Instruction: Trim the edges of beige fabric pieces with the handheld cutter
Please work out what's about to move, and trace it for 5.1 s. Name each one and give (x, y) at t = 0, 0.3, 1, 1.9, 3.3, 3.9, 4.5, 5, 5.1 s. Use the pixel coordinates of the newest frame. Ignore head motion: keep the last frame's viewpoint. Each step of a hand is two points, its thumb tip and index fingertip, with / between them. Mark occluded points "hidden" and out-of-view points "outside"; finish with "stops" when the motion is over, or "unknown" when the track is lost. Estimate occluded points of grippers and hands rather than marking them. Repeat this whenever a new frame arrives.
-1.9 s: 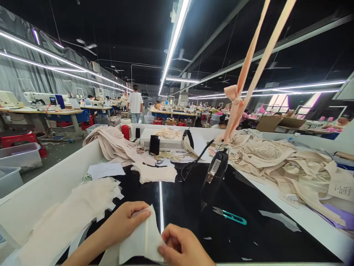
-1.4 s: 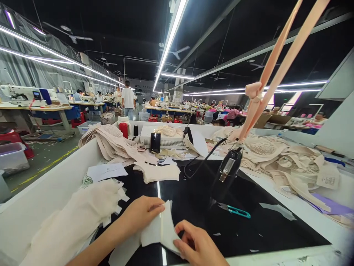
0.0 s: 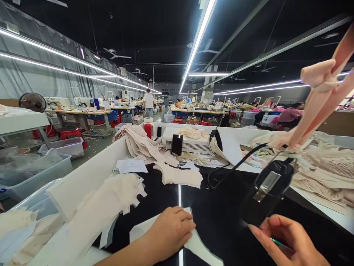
beige fabric piece with white backing: (180, 238) (189, 245) (192, 253) (192, 256) (192, 257) stops
black handheld electric cutter: (268, 189) (269, 188) (220, 168) (214, 171) (212, 170) (211, 170) (209, 170) stops
left hand: (192, 235)/(193, 233) (197, 240)/(198, 237) (200, 249)/(201, 235) (202, 246)/(200, 235) (200, 246)/(200, 234) (200, 250)/(201, 235) stops

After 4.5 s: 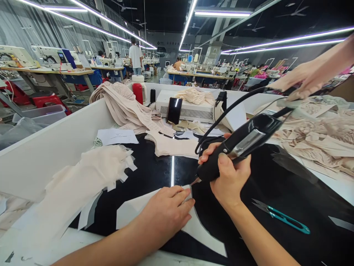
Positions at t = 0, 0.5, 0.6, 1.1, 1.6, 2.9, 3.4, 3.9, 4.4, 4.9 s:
beige fabric piece with white backing: (184, 222) (184, 221) (185, 221) (184, 222) (173, 207) (153, 198) stops
black handheld electric cutter: (240, 145) (237, 145) (239, 145) (234, 146) (274, 149) (325, 194) (326, 194) (322, 193) (320, 192) (322, 195)
left hand: (191, 215)/(192, 202) (192, 215)/(192, 203) (192, 215)/(193, 202) (193, 215)/(193, 202) (181, 196)/(183, 189) (205, 233)/(205, 228) (203, 233)/(203, 229) (202, 229)/(204, 225) (195, 223)/(197, 230) (195, 224)/(197, 231)
right hand: (216, 152)/(222, 144) (213, 151)/(223, 140) (216, 150)/(223, 140) (211, 153)/(219, 141) (234, 157)/(246, 150) (268, 198)/(274, 177) (270, 199)/(274, 175) (265, 201)/(270, 175) (266, 199)/(270, 174) (267, 205)/(270, 176)

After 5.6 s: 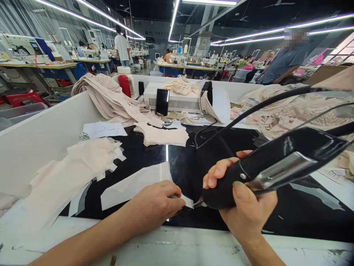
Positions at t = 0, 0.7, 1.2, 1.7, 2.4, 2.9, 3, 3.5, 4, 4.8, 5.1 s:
beige fabric piece with white backing: (142, 182) (141, 183) (141, 183) (141, 183) (141, 182) (140, 181) (140, 181) (140, 181) (142, 183) (141, 181) (165, 188)
black handheld electric cutter: (274, 166) (273, 164) (252, 159) (255, 159) (263, 162) (268, 159) (266, 159) (265, 161) (248, 157) (253, 160) (247, 150)
left hand: (177, 204)/(180, 209) (176, 203)/(178, 208) (176, 204)/(179, 209) (176, 204)/(179, 209) (175, 203)/(177, 208) (178, 202)/(182, 202) (178, 202)/(181, 203) (176, 205)/(182, 204) (180, 209)/(186, 207) (177, 205)/(182, 206) (167, 183)/(170, 188)
right hand: (230, 176)/(237, 158) (236, 173)/(246, 154) (218, 169)/(226, 150) (219, 169)/(229, 152) (226, 170)/(236, 153) (229, 168)/(240, 152) (227, 167)/(239, 152) (228, 166)/(239, 153) (213, 164)/(225, 155) (217, 163)/(228, 156) (218, 152)/(231, 148)

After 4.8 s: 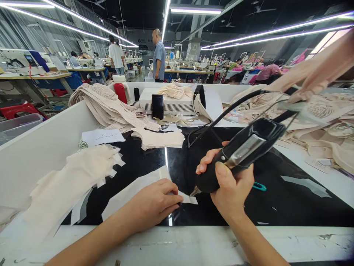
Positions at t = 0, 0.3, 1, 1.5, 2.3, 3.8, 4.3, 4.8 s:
beige fabric piece with white backing: (142, 183) (166, 188) (159, 199) (156, 201) (155, 201) (154, 203) (157, 204) (159, 196)
black handheld electric cutter: (241, 153) (236, 145) (220, 136) (209, 136) (211, 136) (212, 147) (221, 142) (218, 142)
left hand: (178, 204)/(183, 204) (167, 183)/(170, 188) (173, 187)/(175, 180) (173, 195)/(176, 180) (172, 197)/(175, 183) (173, 199)/(180, 179) (170, 188)/(171, 180) (149, 194)/(162, 198)
right hand: (210, 158)/(220, 151) (211, 149)/(222, 144) (198, 140)/(210, 138) (189, 141)/(200, 138) (191, 141)/(202, 137) (188, 155)/(199, 146) (196, 150)/(206, 147) (195, 150)/(203, 144)

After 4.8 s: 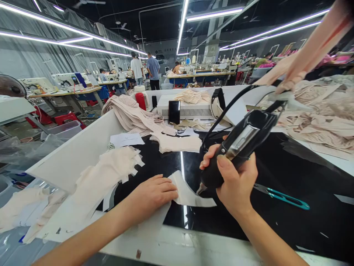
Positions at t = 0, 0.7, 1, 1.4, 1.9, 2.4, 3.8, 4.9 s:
beige fabric piece with white backing: (176, 198) (173, 201) (171, 204) (173, 205) (174, 204) (173, 203) (175, 202) (176, 205)
black handheld electric cutter: (239, 146) (250, 157) (253, 162) (248, 152) (209, 134) (206, 136) (222, 139) (222, 145)
left hand: (166, 195)/(178, 201) (176, 179)/(184, 182) (174, 184)/(182, 183) (176, 186)/(183, 185) (174, 185)/(183, 184) (173, 184)/(182, 184) (176, 186)/(183, 186) (177, 193)/(186, 194)
right hand: (213, 153)/(222, 148) (219, 165)/(229, 153) (223, 171)/(234, 155) (220, 161)/(230, 148) (190, 140)/(200, 138) (186, 142)/(197, 139) (198, 145)/(209, 144) (199, 150)/(209, 149)

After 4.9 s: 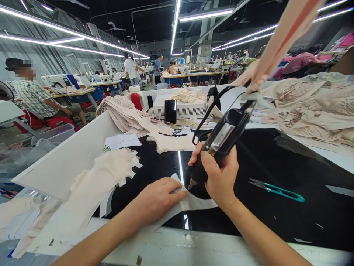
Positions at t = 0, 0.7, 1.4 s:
beige fabric piece with white backing: (176, 205) (162, 192) (162, 193)
black handheld electric cutter: (220, 143) (262, 156) (240, 150)
left hand: (176, 194)/(185, 194) (187, 206)/(193, 207) (187, 206)/(196, 205)
right hand: (197, 149)/(207, 148) (227, 165)/(238, 158) (212, 159)/(222, 155)

